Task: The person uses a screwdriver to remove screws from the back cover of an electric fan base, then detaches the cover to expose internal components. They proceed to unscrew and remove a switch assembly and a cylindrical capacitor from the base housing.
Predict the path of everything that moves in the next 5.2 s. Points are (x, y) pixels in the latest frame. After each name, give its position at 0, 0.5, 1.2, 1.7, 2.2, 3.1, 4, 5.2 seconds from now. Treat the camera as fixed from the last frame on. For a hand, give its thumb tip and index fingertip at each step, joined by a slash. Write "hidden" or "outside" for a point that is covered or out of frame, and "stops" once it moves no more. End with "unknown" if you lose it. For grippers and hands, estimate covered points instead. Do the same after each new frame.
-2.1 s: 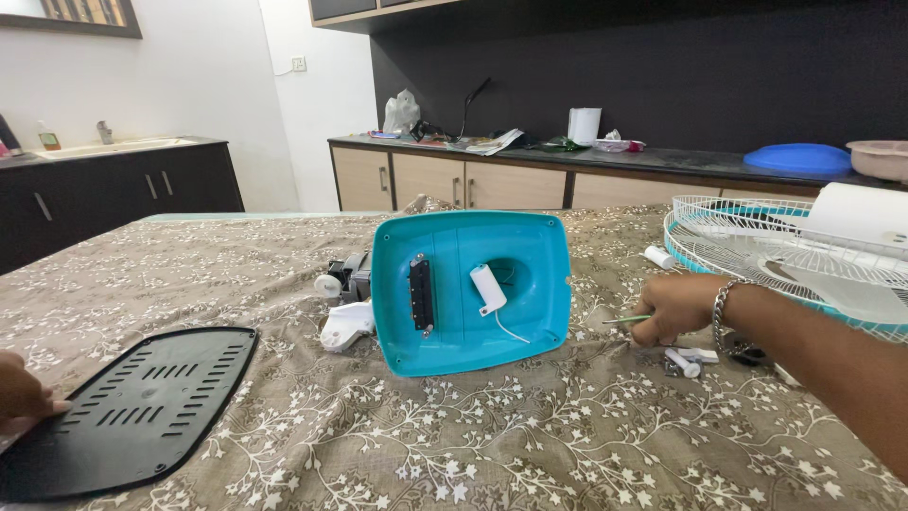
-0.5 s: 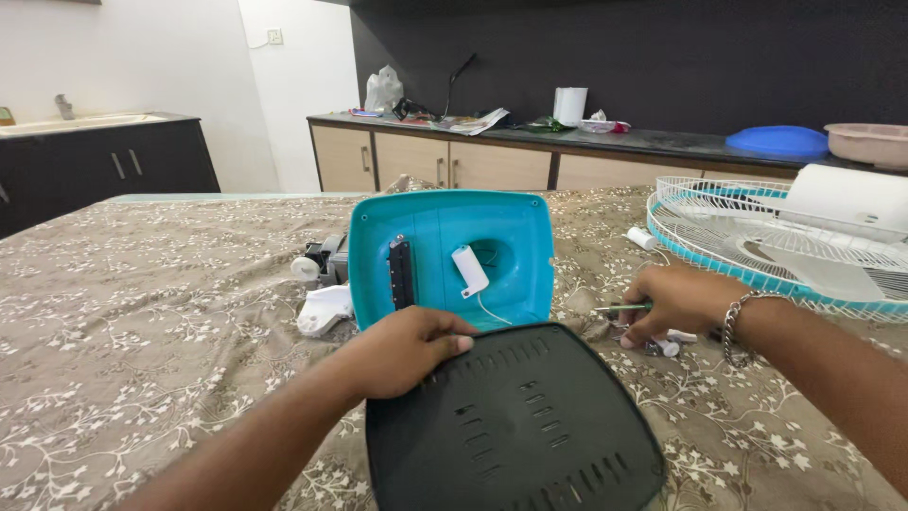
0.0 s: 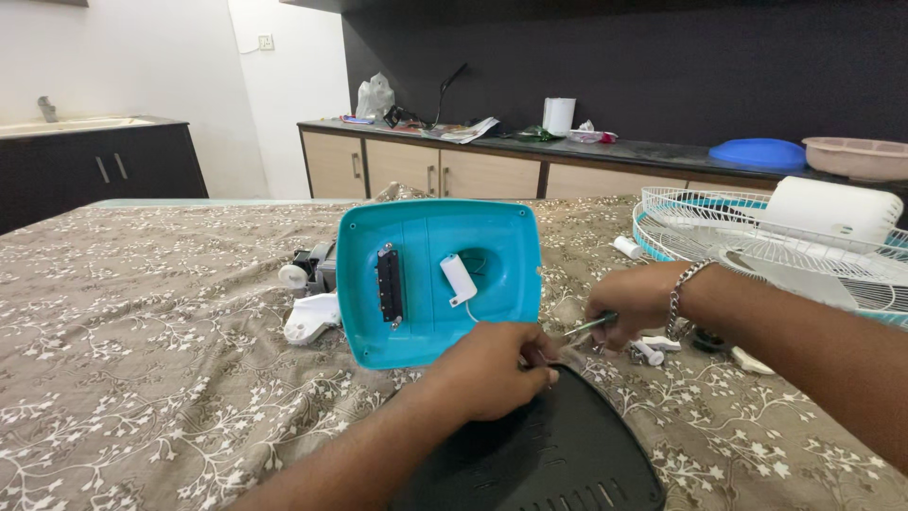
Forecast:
black slotted plastic base cover: (532, 457) (541, 440) (542, 445) (538, 449) (537, 452) (530, 444) (505, 437) (210, 454)
green-handled screwdriver: (596, 322) (592, 321) (563, 334) (597, 308) (603, 324) (584, 319) (614, 365) (528, 363)
left hand: (552, 379)/(548, 362) (545, 387)/(541, 377) (549, 389)/(542, 380) (552, 390)/(538, 375) (554, 392)/(555, 357) (540, 365)/(530, 347) (397, 409)/(366, 429) (50, 468)/(54, 473)
right hand: (616, 351)/(611, 342) (606, 344)/(613, 340) (578, 354)/(585, 353) (582, 339)/(594, 334) (591, 355)/(600, 350) (576, 339)/(584, 338) (585, 398)/(611, 394) (506, 376)/(537, 401)

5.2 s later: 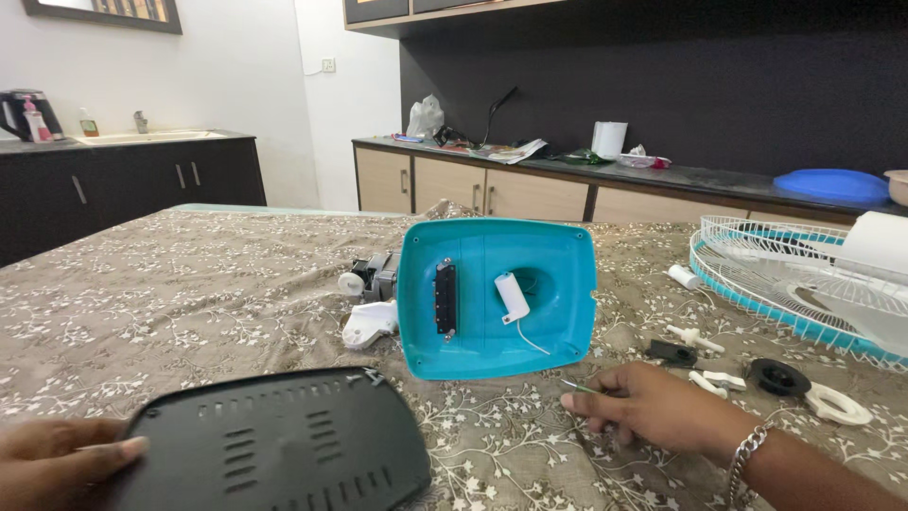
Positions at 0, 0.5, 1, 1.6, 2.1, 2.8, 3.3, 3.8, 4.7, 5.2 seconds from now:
black slotted plastic base cover: (277, 447) (234, 435) (156, 412) stops
green-handled screwdriver: (589, 390) (598, 382) (666, 302) (613, 301) (627, 233) (507, 240) (488, 296) (478, 304) (472, 293) (460, 299)
teal plastic fan base: (495, 298) (495, 298) (495, 298) (496, 303) (511, 307) stops
right hand: (566, 401)/(596, 431) (569, 398)/(585, 412) (633, 304)/(641, 337) (585, 309)/(609, 323) (623, 243)/(609, 209) (510, 238)/(506, 232) (472, 299)/(477, 283) (466, 305)/(467, 289) (453, 299)/(465, 273) (441, 310)/(437, 270)

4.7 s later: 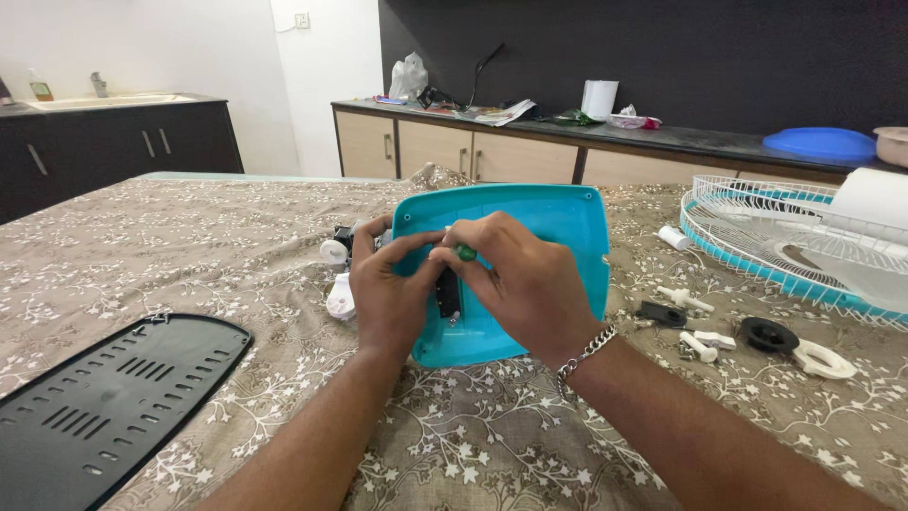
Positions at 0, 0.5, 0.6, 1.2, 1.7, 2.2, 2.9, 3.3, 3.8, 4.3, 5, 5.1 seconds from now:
green-handled screwdriver: (463, 251) (449, 257) hidden hidden hidden hidden hidden hidden hidden hidden (494, 213) (489, 226)
right hand: (441, 258)/(454, 230) (428, 270)/(423, 225) (425, 265)/(414, 232) (435, 280)/(413, 265) (446, 259)/(429, 230) (457, 272)/(427, 246) (450, 275)/(426, 257) (457, 282)/(433, 266) (438, 288)/(409, 274) (439, 280)/(422, 260) (474, 214)/(466, 195) (477, 236)/(469, 221)

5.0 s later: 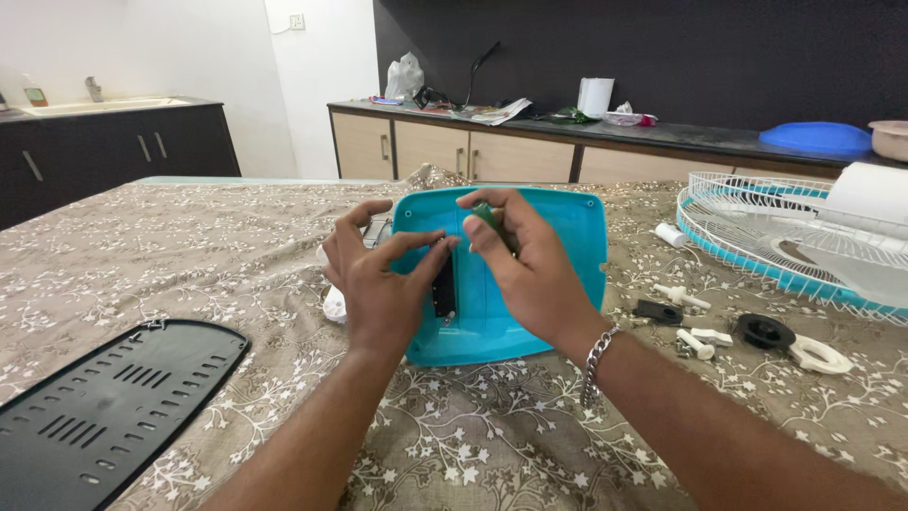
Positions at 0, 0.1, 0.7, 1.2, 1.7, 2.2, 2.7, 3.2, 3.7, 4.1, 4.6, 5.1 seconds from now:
green-handled screwdriver: (485, 220) (480, 233) (478, 304) (492, 304) (517, 303) (505, 323) (500, 325) (504, 296) (468, 354) (466, 330) (469, 346) (473, 342)
teal plastic fan base: (497, 275) (496, 277) (492, 276) (492, 276) (492, 276) (492, 276) (492, 276) (494, 280) (502, 258) (497, 244) (496, 254) (501, 257)
left hand: (448, 249)/(436, 239) (445, 246)/(435, 235) (212, 320)/(197, 318) (220, 314)/(213, 323) (413, 308)/(356, 273) (259, 357)/(245, 338) (246, 329)/(234, 330) (426, 290)/(399, 292) (462, 272)/(453, 273) (449, 268)/(442, 268) (452, 276)/(444, 269) (458, 281)/(445, 274)
right hand: (465, 220)/(457, 202) (468, 243)/(461, 227) (464, 315)/(460, 298) (476, 315)/(475, 289) (532, 264)/(510, 295) (502, 296)/(496, 321) (503, 299)/(495, 317) (519, 295)/(485, 290) (481, 340)/(445, 338) (476, 308)/(450, 318) (477, 324)/(438, 326) (481, 327)/(444, 326)

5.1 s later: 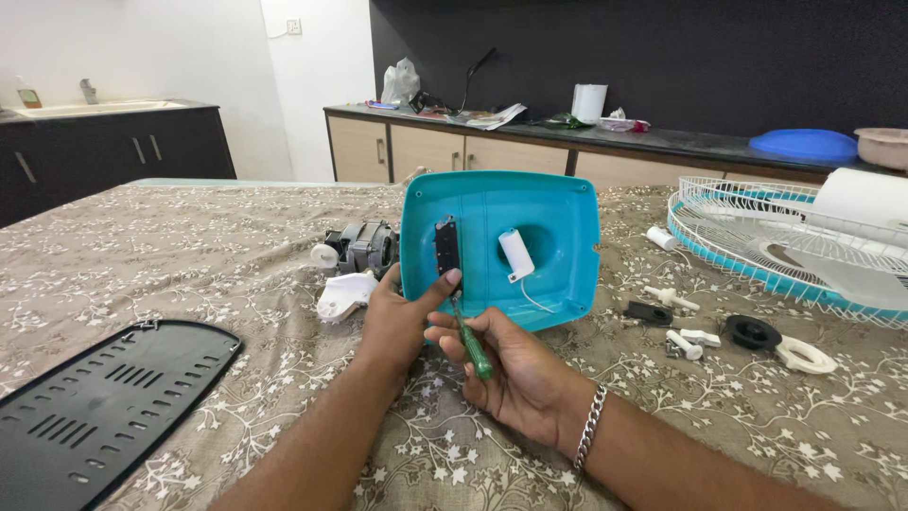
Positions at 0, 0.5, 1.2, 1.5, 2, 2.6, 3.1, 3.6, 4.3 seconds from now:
green-handled screwdriver: (470, 338) (471, 333) (493, 341) (496, 342) (516, 343) (496, 310) (494, 298) (467, 360) (468, 360)
left hand: (455, 276)/(442, 270) (460, 278)/(444, 268) (463, 281)/(449, 264) (450, 272)/(446, 269) (458, 277)/(448, 269) (464, 295)/(448, 272) (438, 302)/(431, 269) (441, 270)/(429, 272) (445, 273)/(436, 275)
right hand: (477, 322)/(440, 322) (478, 316)/(444, 314) (480, 311)/(461, 318) (485, 310)/(464, 317) (487, 313)/(469, 329) (501, 319)/(512, 309) (489, 308)/(491, 320) (463, 313)/(438, 334) (460, 323)/(442, 338)

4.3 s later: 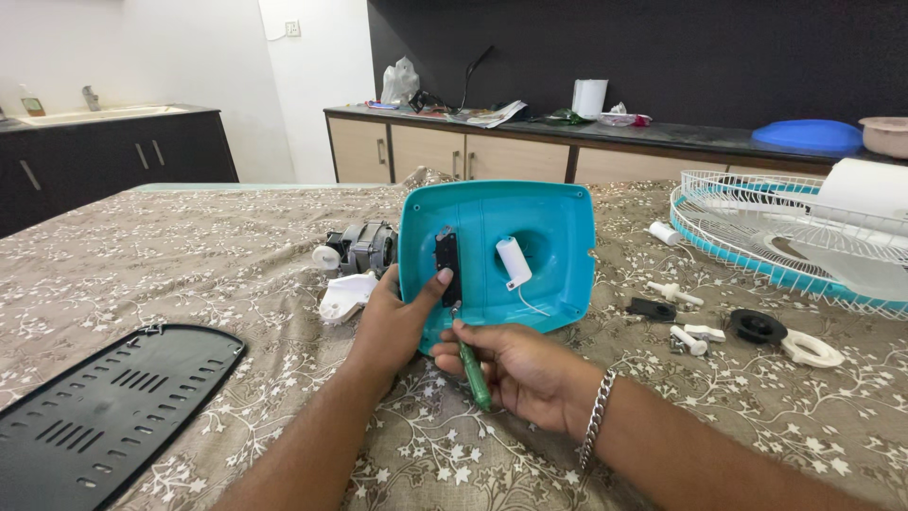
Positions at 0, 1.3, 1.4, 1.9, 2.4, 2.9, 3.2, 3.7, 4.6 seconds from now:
green-handled screwdriver: (470, 361) (481, 348) (472, 360) (470, 366) (466, 364) (474, 356) (474, 356) (474, 359) (477, 310)
left hand: (445, 274)/(436, 276) (444, 276)/(434, 277) (444, 275)/(434, 277) (446, 275)/(437, 276) (445, 275)/(436, 276) (444, 276)/(434, 274) (444, 276)/(437, 273) (443, 276)/(435, 274) (428, 267)/(438, 269)
right hand: (461, 323)/(443, 339) (471, 309)/(465, 324) (467, 317)/(458, 328) (448, 325)/(453, 334) (463, 326)/(451, 335) (463, 323)/(454, 330) (465, 325)/(456, 332) (462, 323)/(470, 320) (447, 309)/(473, 339)

